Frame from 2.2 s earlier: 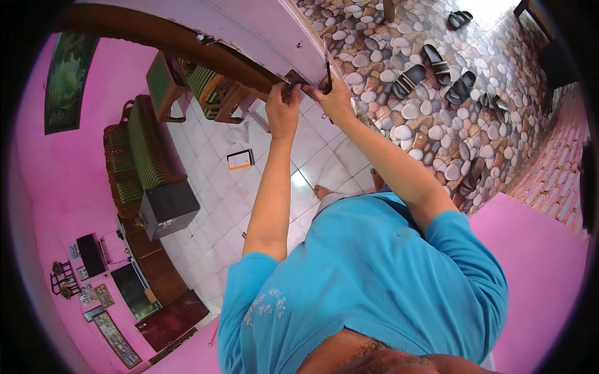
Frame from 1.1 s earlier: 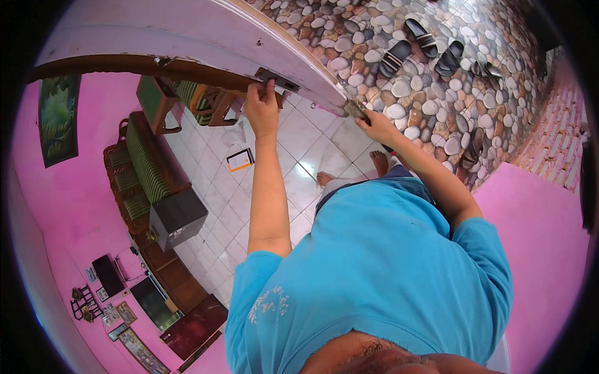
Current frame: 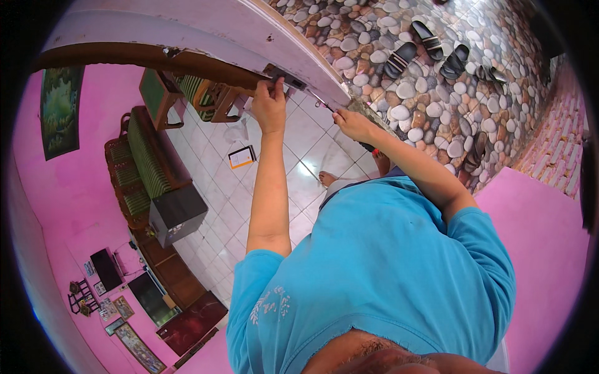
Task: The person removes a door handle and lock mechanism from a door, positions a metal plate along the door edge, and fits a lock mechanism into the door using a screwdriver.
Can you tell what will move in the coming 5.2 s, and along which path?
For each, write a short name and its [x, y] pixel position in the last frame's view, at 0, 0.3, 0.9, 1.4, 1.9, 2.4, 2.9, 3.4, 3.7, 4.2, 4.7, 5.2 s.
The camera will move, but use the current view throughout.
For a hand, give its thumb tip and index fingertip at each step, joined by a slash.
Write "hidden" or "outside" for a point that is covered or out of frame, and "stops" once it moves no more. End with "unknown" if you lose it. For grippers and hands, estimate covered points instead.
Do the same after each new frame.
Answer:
black screwdriver with red cap: [337, 114] [336, 114] [330, 111] [334, 113] [332, 106] [337, 113] [357, 142] [344, 181] [331, 179] [344, 234] [307, 269] hidden
slotted metal strike plate: [285, 77] [285, 78] [285, 77] [285, 78] [286, 78] [287, 75] [293, 73] [295, 70] [295, 70] [291, 69] [298, 69] [298, 63]
left hand: [283, 79]/[274, 87] [284, 79]/[275, 87] [284, 79]/[275, 87] [283, 79]/[274, 87] [285, 79]/[277, 87] [287, 78]/[279, 83] [293, 78]/[286, 81] [297, 77]/[290, 77] [297, 77]/[290, 79] [291, 71]/[282, 72] [298, 71]/[290, 70] [302, 72]/[296, 72]
right hand: [334, 113]/[338, 118] [335, 114]/[339, 119] [321, 105]/[326, 116] [325, 110]/[332, 116] [322, 104]/[328, 110] [331, 113]/[338, 119] [347, 140]/[354, 146] [336, 177]/[341, 182] [322, 175]/[328, 181] [344, 223]/[344, 225] [316, 260]/[308, 262] [271, 276]/[265, 273]

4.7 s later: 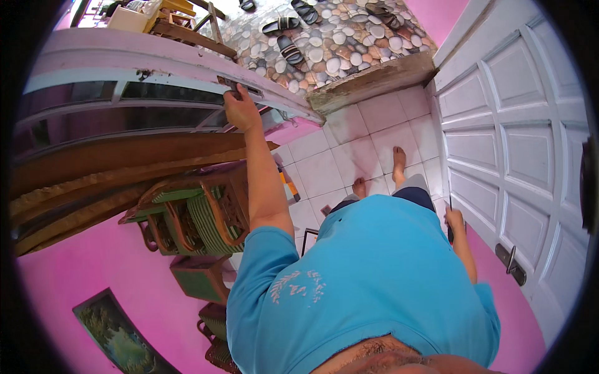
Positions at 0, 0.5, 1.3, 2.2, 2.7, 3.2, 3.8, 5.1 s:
black screwdriver with red cap: [451, 220] hidden hidden hidden hidden hidden hidden [448, 292]
slotted metal strike plate: [240, 87] [234, 83] [237, 84] [237, 84] [236, 84] [236, 85] [237, 85] [221, 79]
left hand: [240, 86]/[237, 96] [242, 82]/[241, 91] [241, 82]/[240, 91] [240, 82]/[239, 91] [240, 82]/[239, 91] [241, 82]/[239, 91] [239, 81]/[224, 92] [231, 78]/[214, 89]
right hand: [446, 204]/[444, 216] [441, 271]/[435, 277] [433, 247]/[431, 251] [435, 244]/[433, 249] [436, 243]/[434, 249] [435, 244]/[434, 250] [429, 249]/[428, 255] [456, 280]/[451, 281]

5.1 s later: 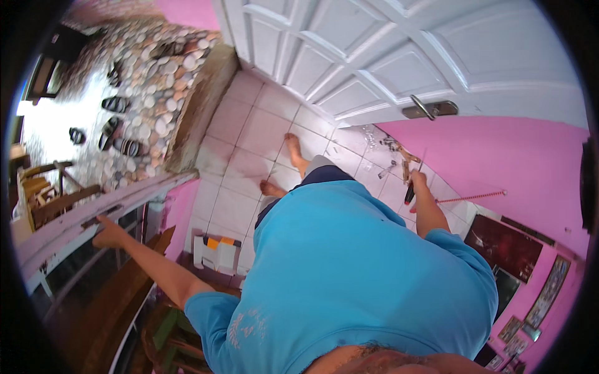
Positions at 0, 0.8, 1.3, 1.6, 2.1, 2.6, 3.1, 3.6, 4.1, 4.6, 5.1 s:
black screwdriver with red cap: [416, 181] [447, 127] [439, 167] [420, 175] [389, 167] [374, 167] [341, 190] [310, 198] [243, 195] [208, 208] [201, 206]
slotted metal strike plate: [96, 221] [100, 211] [105, 195] [102, 205] hidden hidden hidden hidden hidden hidden hidden
white paneled door with lever handle: [384, 56] [385, 48] [371, 46] [347, 40] [329, 27] [323, 24] [306, 32] [284, 37] [202, 54] [176, 51] [172, 56]
left hand: [101, 214]/[100, 233] [100, 207]/[99, 230] [100, 196]/[97, 216] [99, 200]/[97, 218] [98, 200]/[95, 219] [100, 199]/[97, 217] [103, 201]/[100, 220] [108, 196]/[105, 216] [107, 199]/[103, 219] [107, 203]/[105, 223] [106, 206]/[105, 225]
right hand: [410, 167]/[408, 172] [457, 106]/[450, 107] [445, 138]/[439, 135] [435, 147]/[428, 141] [389, 142]/[384, 135] [370, 146]/[366, 140] [329, 179]/[326, 173] [290, 179]/[291, 181] [217, 195]/[221, 191] [183, 212]/[184, 201] [175, 216]/[180, 203]

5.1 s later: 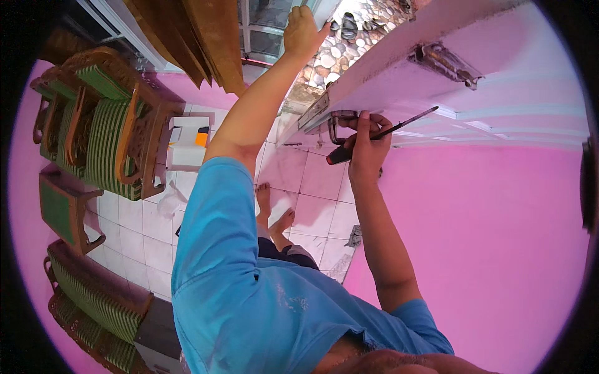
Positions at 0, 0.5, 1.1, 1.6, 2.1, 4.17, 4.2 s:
black screwdriver with red cap: [373, 138] [372, 123] [375, 118] [373, 129] [368, 126] [370, 234] [371, 236]
white paneled door with lever handle: [426, 98] [422, 98] [429, 97] [428, 95] [421, 92] [414, 186] [416, 184]
left hand: [332, 25]/[310, 17] [333, 25]/[308, 12] [347, 39]/[320, 24] [345, 35]/[319, 23] [345, 30]/[318, 21] [235, 130]/[246, 130] [235, 136]/[246, 135]
right hand: [367, 112]/[369, 116] [368, 99]/[369, 105] [372, 89]/[373, 94] [372, 103]/[370, 106] [348, 121]/[357, 111] [361, 227]/[370, 219] [360, 229]/[370, 220]

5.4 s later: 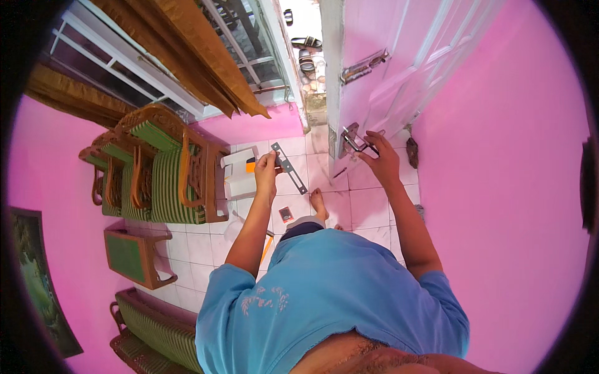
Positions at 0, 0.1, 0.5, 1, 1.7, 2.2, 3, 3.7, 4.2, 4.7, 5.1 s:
black screwdriver with red cap: [373, 147] [370, 143] [367, 139] [361, 128] [326, 77] [322, 56] [323, 43] [324, 42] [323, 43] [324, 42] [325, 49]
slotted metal strike plate: [289, 168] [289, 168] [286, 169] [285, 176] [282, 178] [298, 175] [346, 197] [337, 199] [336, 194] [339, 192] [337, 189]
white paneled door with lever handle: [393, 84] [388, 80] [391, 80] [385, 70] [365, 51] [353, 43] [358, 54] [360, 51] stops
left hand: [273, 152]/[279, 154] [271, 153]/[278, 155] [267, 155]/[274, 158] [268, 163]/[274, 165] [265, 168]/[271, 169] [282, 168]/[288, 170] [334, 197]/[339, 197] [322, 200]/[327, 200] [321, 194]/[327, 194] [323, 192]/[330, 192] [321, 189]/[327, 190]
right hand: [359, 155]/[368, 139] [355, 151]/[364, 136] [353, 146]/[362, 131] [346, 136]/[357, 122] [314, 88]/[327, 79] [311, 65]/[323, 60] [314, 50]/[321, 46] [314, 50]/[321, 47] [314, 51]/[320, 47] [314, 50]/[321, 46] [314, 56]/[321, 52]

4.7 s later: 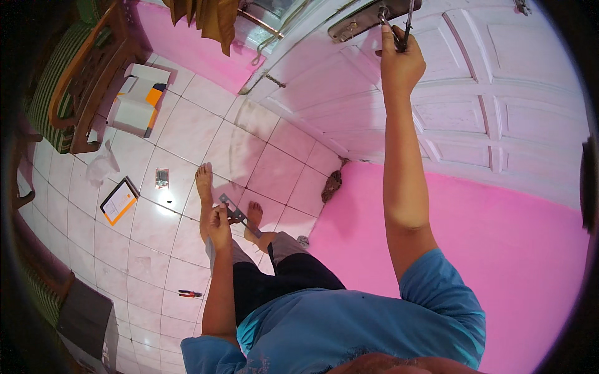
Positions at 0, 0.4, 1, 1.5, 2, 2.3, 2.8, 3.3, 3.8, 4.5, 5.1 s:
black screwdriver with red cap: [407, 35] [401, 45] [378, 78] [351, 45] [342, 59] [406, 72] [400, 59] [399, 60] [402, 47] stops
slotted metal strike plate: [241, 216] [240, 213] [227, 212] [232, 203] [227, 204] [228, 206] [233, 108] [240, 57] outside outside outside
white paneled door with lever handle: [440, 89] [437, 89] [437, 81] [437, 81] [437, 81] [436, 85] [434, 80] [429, 77] [424, 81] [415, 86] [416, 85]
left hand: [220, 205]/[228, 208] [219, 201]/[227, 205] [208, 199]/[215, 202] [213, 189]/[219, 193] [208, 190]/[214, 192] [210, 191]/[216, 194] [220, 88]/[224, 97] [240, 44]/[242, 54] outside outside outside
right hand: [385, 28]/[392, 33] [379, 35]/[388, 39] [377, 40]/[361, 54] [369, 3]/[347, 6] [342, 17]/[338, 35] [393, 52]/[400, 52] [384, 40]/[393, 44] [387, 39]/[397, 43] [385, 34]/[394, 39] stops

